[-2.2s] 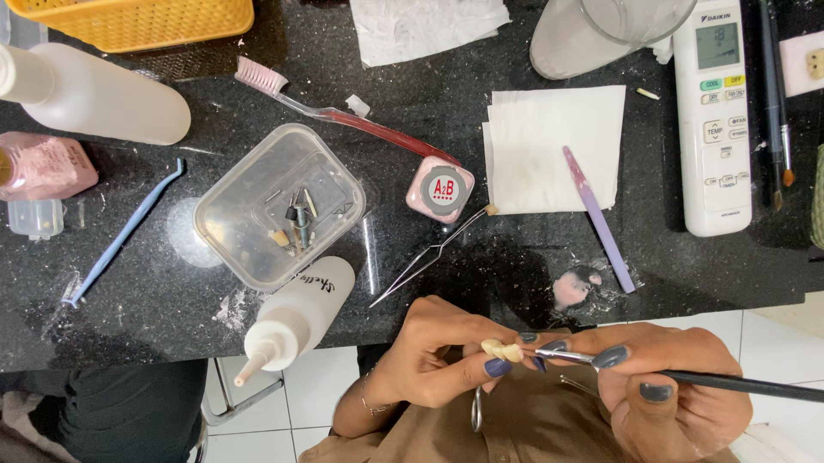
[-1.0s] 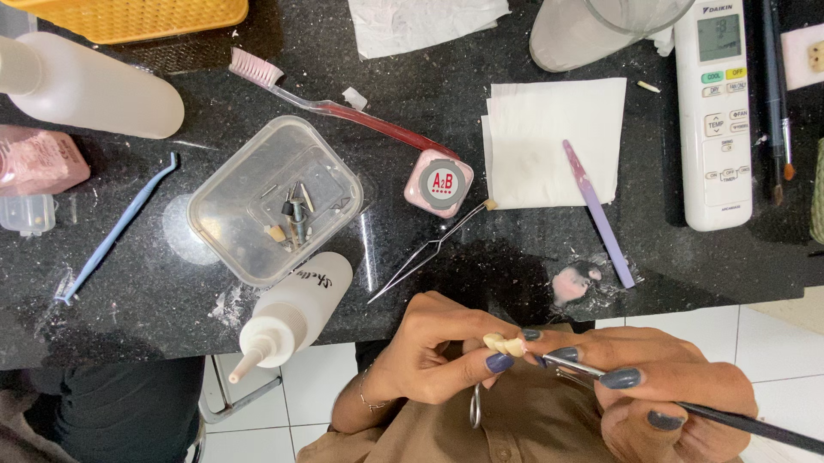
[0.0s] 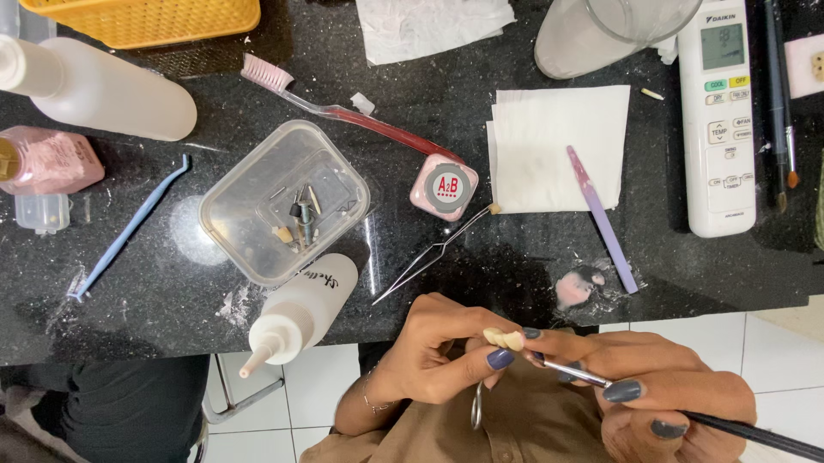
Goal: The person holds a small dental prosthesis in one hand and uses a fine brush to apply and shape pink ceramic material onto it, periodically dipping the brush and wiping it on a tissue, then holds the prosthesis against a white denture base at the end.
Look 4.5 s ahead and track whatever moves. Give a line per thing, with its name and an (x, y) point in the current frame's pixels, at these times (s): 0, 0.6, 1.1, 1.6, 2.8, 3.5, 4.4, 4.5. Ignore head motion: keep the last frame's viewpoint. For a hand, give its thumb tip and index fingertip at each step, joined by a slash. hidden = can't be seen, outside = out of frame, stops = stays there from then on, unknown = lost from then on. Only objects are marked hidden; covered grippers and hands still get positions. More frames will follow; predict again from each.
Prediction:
fine black-handled brush: (672, 409) (668, 390) (657, 383) (649, 414) stops
right hand: (661, 395)/(639, 369) (650, 392)/(653, 355) (637, 374)/(648, 353) (619, 401)/(627, 385) (608, 397)/(620, 377) (613, 396)/(623, 379) (614, 401)/(623, 378) (619, 401)/(623, 377)

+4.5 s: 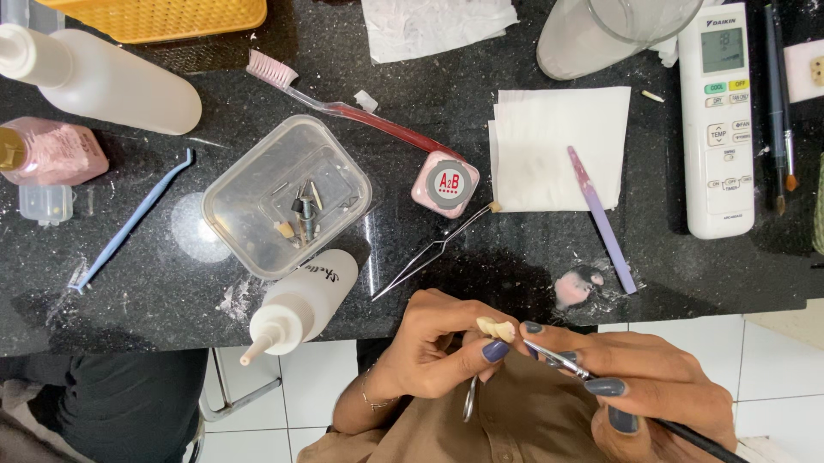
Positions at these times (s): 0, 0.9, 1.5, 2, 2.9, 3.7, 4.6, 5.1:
small ivory dental prosthesis: (496, 329) (496, 330) (496, 328) (495, 328) (482, 309) (460, 307) (462, 303) (471, 301)
fine black-handled brush: (644, 412) (647, 412) (647, 411) (648, 411) (633, 396) (685, 242) outside outside
left hand: (497, 341)/(518, 335) (498, 342)/(519, 337) (499, 340)/(519, 334) (499, 338)/(519, 334) (495, 327)/(515, 328) (476, 328)/(496, 339) (473, 326)/(496, 339) (480, 320)/(499, 335)
right hand: (615, 397)/(619, 374) (627, 396)/(624, 379) (622, 395)/(623, 374) (616, 392)/(620, 371) (597, 378)/(601, 359) (657, 226)/(657, 194) (822, 38)/outside (771, 19)/outside

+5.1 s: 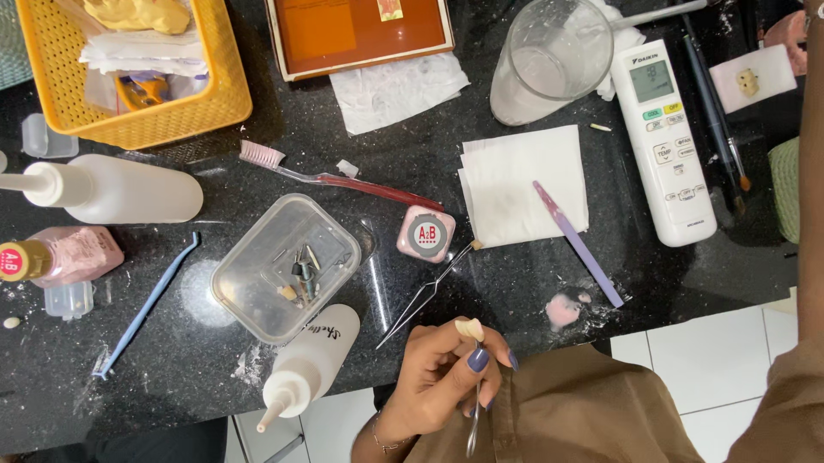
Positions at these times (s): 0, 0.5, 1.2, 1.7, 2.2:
small ivory dental prosthesis: (470, 329) (467, 332) (510, 361) (512, 359) (513, 353)
fine black-handled brush: (682, 8) (667, 127) (640, 346) (637, 356) (632, 360)
slim metal dental spatula: (475, 414) (484, 410) (536, 417) (543, 415) (544, 423)
folded white tissue: hidden (745, 58) (519, 332) stops
left hand: (481, 347)/(502, 359) (482, 348)/(503, 351) (520, 363)/(530, 353) (524, 363)/(533, 353) (526, 360)/(537, 346)
right hand: (692, 44)/(703, 16) (694, 170)/(763, 165) (576, 350)/(619, 349) (579, 372)/(618, 372) (579, 372)/(614, 371)

